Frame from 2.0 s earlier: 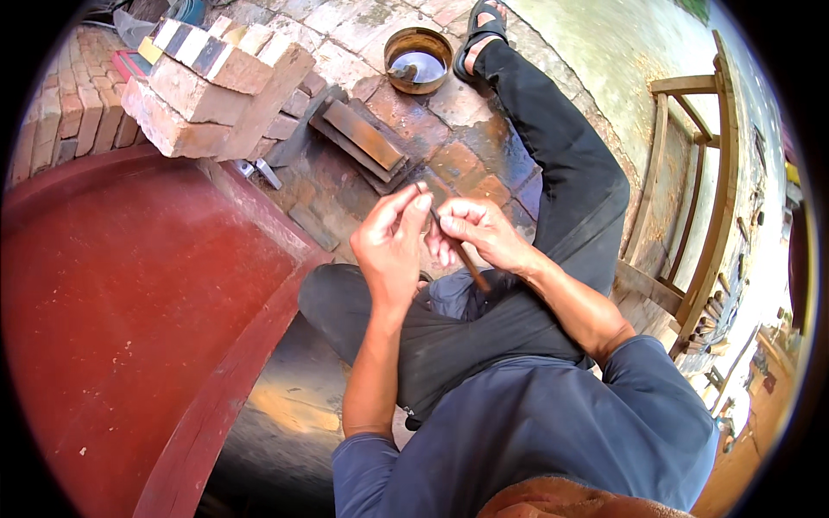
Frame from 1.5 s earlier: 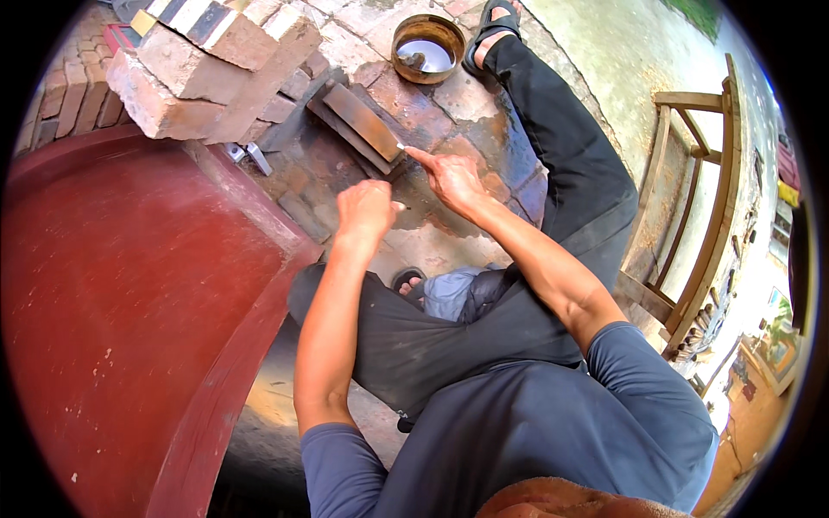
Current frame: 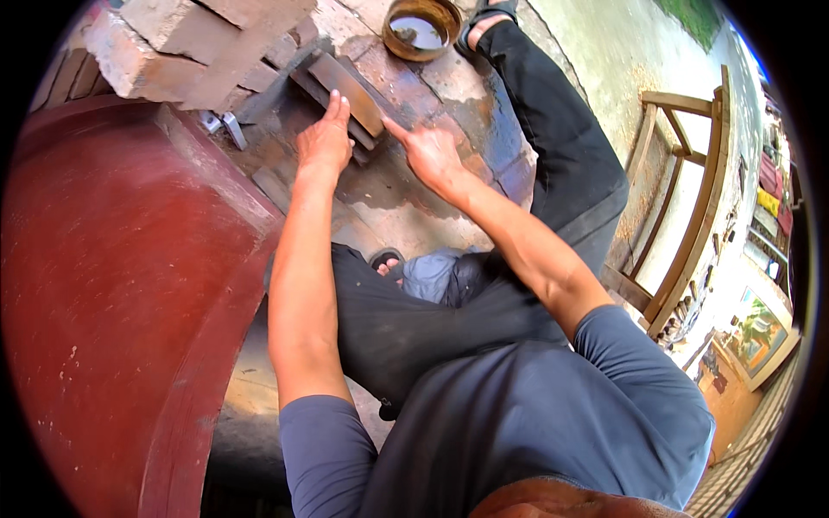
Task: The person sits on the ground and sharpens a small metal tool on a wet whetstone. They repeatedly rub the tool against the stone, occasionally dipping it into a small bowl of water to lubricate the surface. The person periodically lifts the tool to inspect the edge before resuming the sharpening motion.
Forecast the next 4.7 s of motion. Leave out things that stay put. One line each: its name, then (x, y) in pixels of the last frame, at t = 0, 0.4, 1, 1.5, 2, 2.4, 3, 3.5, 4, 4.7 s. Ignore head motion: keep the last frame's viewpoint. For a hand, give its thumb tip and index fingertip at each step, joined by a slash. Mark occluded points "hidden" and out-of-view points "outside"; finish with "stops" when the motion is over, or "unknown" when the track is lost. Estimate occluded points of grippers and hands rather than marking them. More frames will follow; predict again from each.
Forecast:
left hand: (347, 144)/(344, 102) (346, 141)/(343, 101) (345, 138)/(342, 102) (345, 134)/(342, 101) (343, 129)/(343, 100) (338, 126)/(346, 98) (338, 127)/(345, 99) (339, 125)/(345, 99) (340, 123)/(343, 98) (370, 82)/(344, 66)

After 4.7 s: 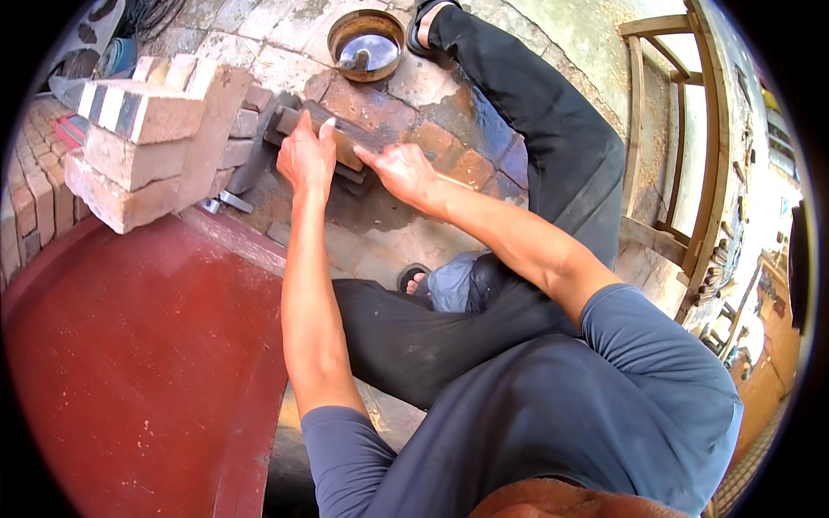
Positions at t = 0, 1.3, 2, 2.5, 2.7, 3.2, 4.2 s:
small dark brush: (351, 62) (316, 171) (304, 129) (342, 60) (348, 62) stops
left hand: (335, 121)/(308, 112) (278, 194)/(280, 188) (261, 161)/(265, 155) (314, 70)/(316, 73) (316, 86)/(306, 88) (394, 252)/(375, 231) (457, 253)/(453, 246)
right hand: (387, 166)/(365, 147) (385, 169)/(365, 153) (392, 175)/(371, 155) (396, 180)/(367, 158) (397, 178)/(370, 157) (402, 165)/(369, 152) (403, 162)/(367, 151)

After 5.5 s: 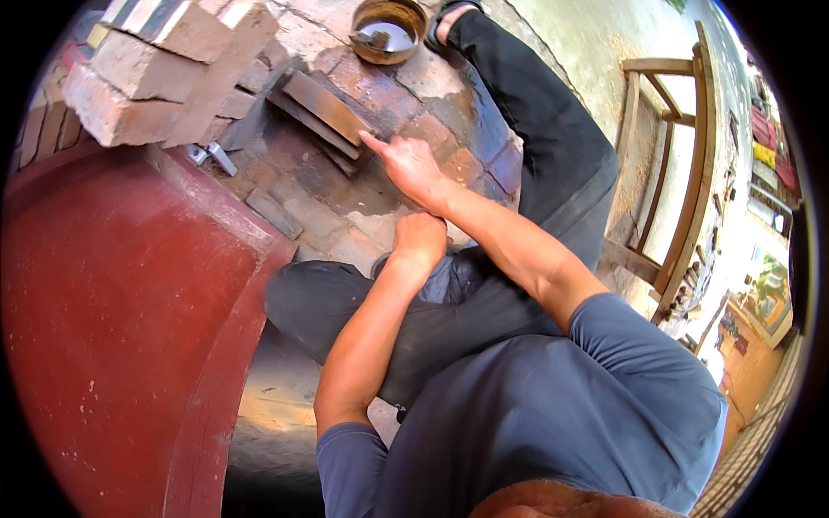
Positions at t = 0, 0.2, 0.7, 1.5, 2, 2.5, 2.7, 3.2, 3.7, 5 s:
small wooden-handled chisel: (400, 161) (398, 157) (395, 143) (404, 159) (394, 147) (402, 156) (401, 156) (393, 144) (410, 157) (403, 151)

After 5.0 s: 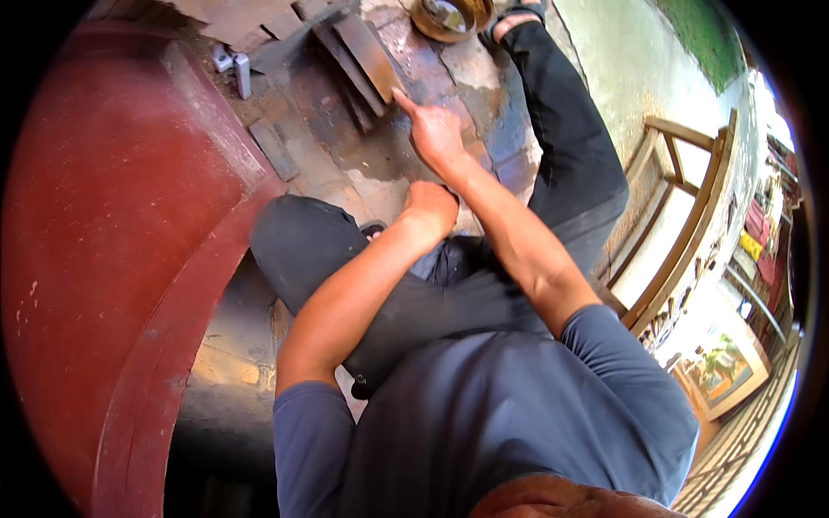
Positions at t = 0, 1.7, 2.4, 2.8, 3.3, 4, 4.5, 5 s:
small wooden-handled chisel: (426, 127) (424, 127) (428, 131) (421, 114) (420, 133) (417, 120) (424, 125) (476, 170)
left hand: (445, 216)/(436, 207) (450, 221)/(437, 209) (438, 209)/(437, 207) (445, 222)/(435, 208) (441, 219)/(432, 203) (443, 215)/(439, 208) (448, 218)/(435, 206) (441, 181)/(427, 181)
right hand: (415, 119)/(394, 94) (417, 119)/(397, 96) (422, 121)/(396, 94) (415, 117)/(395, 88) (411, 126)/(398, 105) (412, 119)/(395, 94) (418, 118)/(397, 91) (460, 144)/(448, 136)

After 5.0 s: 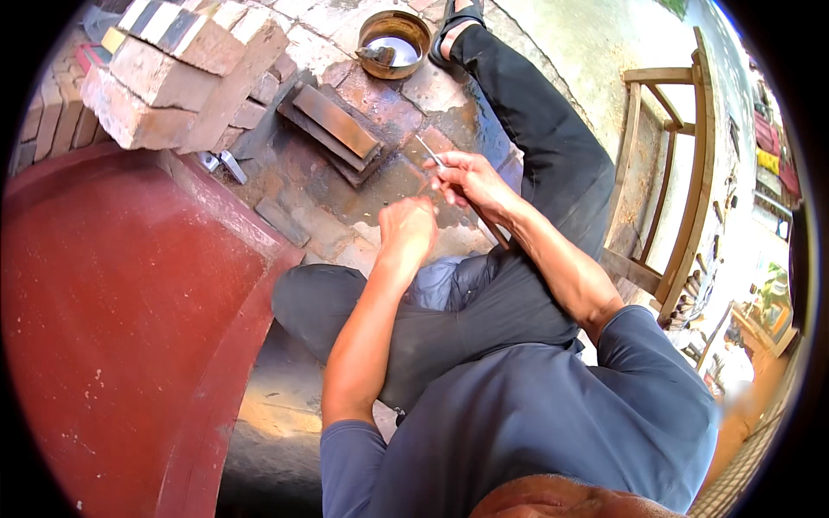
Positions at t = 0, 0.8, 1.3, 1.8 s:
small wooden-handled chisel: (462, 193) (432, 180) (443, 177) (440, 176)
left hand: (435, 212)/(423, 214) (399, 162)/(397, 153) (415, 164)/(411, 157) (411, 159)/(407, 154)
right hand: (440, 173)/(428, 169) (421, 176)/(400, 173) (417, 176)/(403, 166) (417, 181)/(403, 170)

